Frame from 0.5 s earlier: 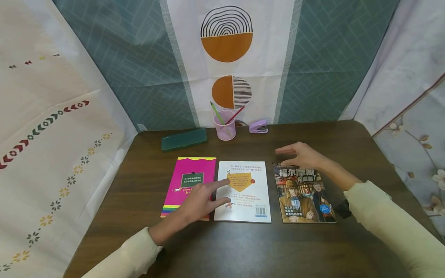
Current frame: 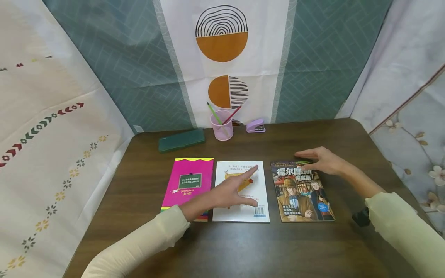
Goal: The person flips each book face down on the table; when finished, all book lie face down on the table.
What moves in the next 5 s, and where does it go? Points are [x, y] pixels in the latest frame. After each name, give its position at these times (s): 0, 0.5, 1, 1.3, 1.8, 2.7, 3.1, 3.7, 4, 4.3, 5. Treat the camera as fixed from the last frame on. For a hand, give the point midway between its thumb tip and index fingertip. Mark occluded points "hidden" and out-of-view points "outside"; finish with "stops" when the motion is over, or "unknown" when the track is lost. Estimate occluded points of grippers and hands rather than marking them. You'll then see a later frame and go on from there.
detective book with black back cover: [302, 190] [302, 190] [302, 190] [302, 190] [301, 190] [303, 185] [304, 180] [308, 168] [307, 162] [303, 156] [292, 152]
left hand: [258, 185] [280, 203] [287, 211] [288, 209] [288, 210] [292, 196] [290, 184] [283, 170] [280, 164] [275, 158] [261, 151]
right hand: [296, 161] [306, 161] [307, 164] [307, 165] [307, 164] [310, 166] [310, 168] [310, 165] [313, 164] [315, 162] [321, 154]

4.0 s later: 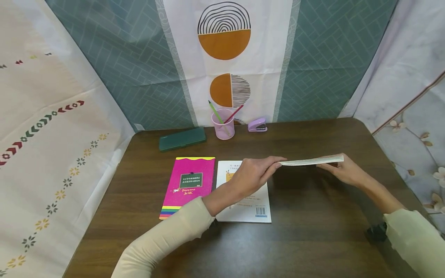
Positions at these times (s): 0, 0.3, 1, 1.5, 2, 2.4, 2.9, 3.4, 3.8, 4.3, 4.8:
detective book with black back cover: [310, 162] [305, 156] [295, 152] [291, 153] [291, 161] [289, 166] [290, 172] [291, 180] stops
left hand: [282, 164] [278, 158] [263, 151] [255, 159] [255, 174] [256, 183] [262, 193] [266, 201] [270, 203] stops
right hand: [315, 164] [318, 162] [324, 155] [326, 146] [322, 141] [316, 139] [310, 140] [303, 146] [299, 147] [294, 148] [293, 149]

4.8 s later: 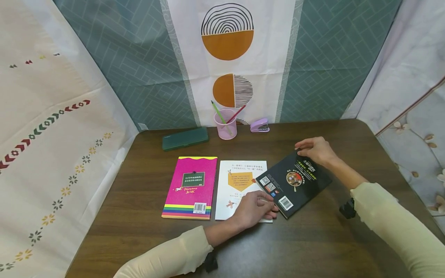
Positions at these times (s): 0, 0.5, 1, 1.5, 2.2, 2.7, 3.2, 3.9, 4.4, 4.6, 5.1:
detective book with black back cover: [294, 182] [294, 183] [294, 183] [294, 183] [294, 183] [294, 183] [294, 184] [296, 187] [297, 187] stops
left hand: [274, 204] [273, 204] [262, 184] [260, 175] [264, 181] [265, 181] [267, 186] [272, 197] [276, 202] [277, 204] [281, 210]
right hand: [295, 150] [296, 153] [300, 156] [311, 167] [316, 175] [317, 177] [317, 176] [316, 172] [314, 168] stops

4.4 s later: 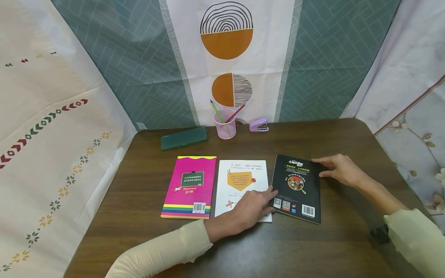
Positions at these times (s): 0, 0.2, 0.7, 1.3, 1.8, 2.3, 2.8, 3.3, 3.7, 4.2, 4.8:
left hand: [275, 201] [277, 203] [280, 209] [282, 212] [283, 212] [262, 193] [214, 176] [196, 181] [192, 185] [193, 186] [197, 187]
right hand: [314, 168] [313, 166] [312, 166] [311, 166] [310, 165] [302, 166] [295, 176] [294, 183] [294, 185] [291, 189] [285, 189]

